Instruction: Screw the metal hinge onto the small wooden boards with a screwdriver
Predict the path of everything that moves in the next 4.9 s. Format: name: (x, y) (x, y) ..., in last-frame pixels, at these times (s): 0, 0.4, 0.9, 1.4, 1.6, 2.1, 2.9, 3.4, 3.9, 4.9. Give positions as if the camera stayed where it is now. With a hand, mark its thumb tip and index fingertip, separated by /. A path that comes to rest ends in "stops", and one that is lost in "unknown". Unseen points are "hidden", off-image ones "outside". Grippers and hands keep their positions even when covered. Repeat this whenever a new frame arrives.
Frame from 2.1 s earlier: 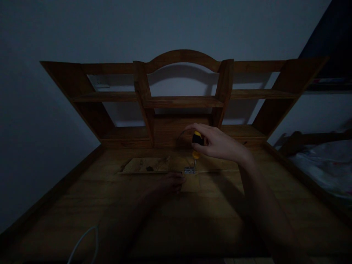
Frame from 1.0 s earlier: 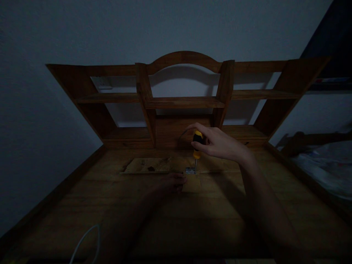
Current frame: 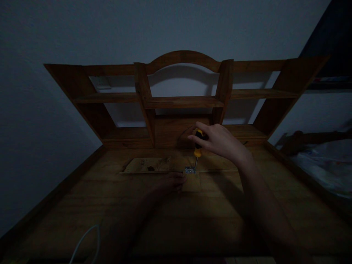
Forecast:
right hand: (193, 138)/(196, 134) (198, 144)/(191, 134) (200, 142)/(193, 132) (196, 143)/(194, 134) (202, 147)/(190, 134) (197, 143)/(194, 129) (193, 142)/(194, 136) (193, 144)/(189, 135) (196, 144)/(188, 134) (196, 142)/(192, 130)

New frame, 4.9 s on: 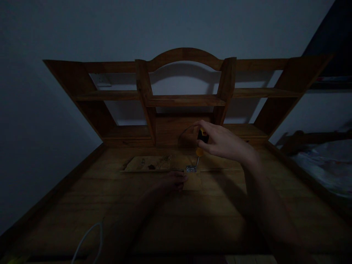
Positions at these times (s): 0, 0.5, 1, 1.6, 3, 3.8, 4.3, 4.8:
right hand: (198, 140)/(195, 128) (193, 138)/(196, 132) (192, 140)/(192, 131) (192, 140)/(196, 135) (198, 144)/(197, 139) (195, 142)/(191, 138) (195, 148)/(187, 139) (188, 141)/(191, 134)

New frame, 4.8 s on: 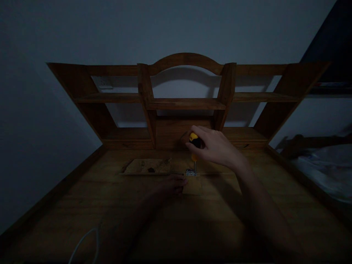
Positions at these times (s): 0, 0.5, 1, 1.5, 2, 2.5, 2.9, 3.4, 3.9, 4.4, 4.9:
right hand: (189, 144)/(191, 138) (190, 140)/(193, 136) (201, 150)/(195, 145) (192, 143)/(198, 137) (191, 143)/(196, 136) (192, 143)/(192, 139) (196, 147)/(190, 137) (198, 148)/(188, 135) (199, 150)/(187, 134) (191, 144)/(193, 137) (188, 146)/(193, 137)

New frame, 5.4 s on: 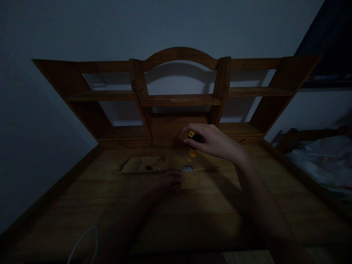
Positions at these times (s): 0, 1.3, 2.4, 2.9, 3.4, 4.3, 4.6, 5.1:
right hand: (188, 141)/(184, 135) (186, 138)/(189, 132) (189, 151)/(197, 145) (190, 145)/(201, 142) (189, 146)/(198, 142) (196, 158)/(189, 149) (203, 155)/(188, 144) (183, 140)/(187, 135)

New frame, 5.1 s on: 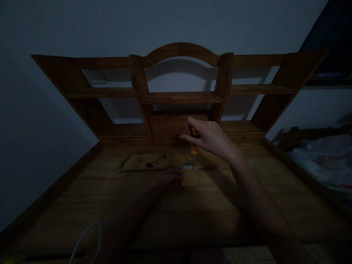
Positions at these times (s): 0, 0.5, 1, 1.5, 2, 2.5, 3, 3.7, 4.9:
right hand: (184, 138)/(188, 133) (192, 142)/(189, 138) (188, 141)/(186, 137) (189, 141)/(187, 139) (188, 142)/(186, 134) (194, 139)/(186, 131) stops

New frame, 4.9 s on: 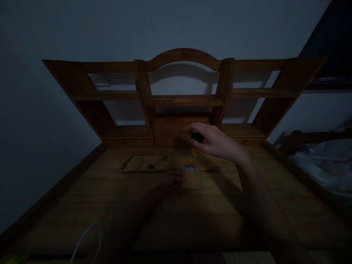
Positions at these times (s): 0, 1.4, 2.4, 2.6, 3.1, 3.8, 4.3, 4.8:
right hand: (194, 140)/(185, 133) (197, 145)/(186, 132) (191, 142)/(191, 137) (197, 146)/(188, 139) (199, 143)/(191, 136) (201, 143)/(190, 135) (199, 143)/(192, 133) (193, 142)/(188, 128)

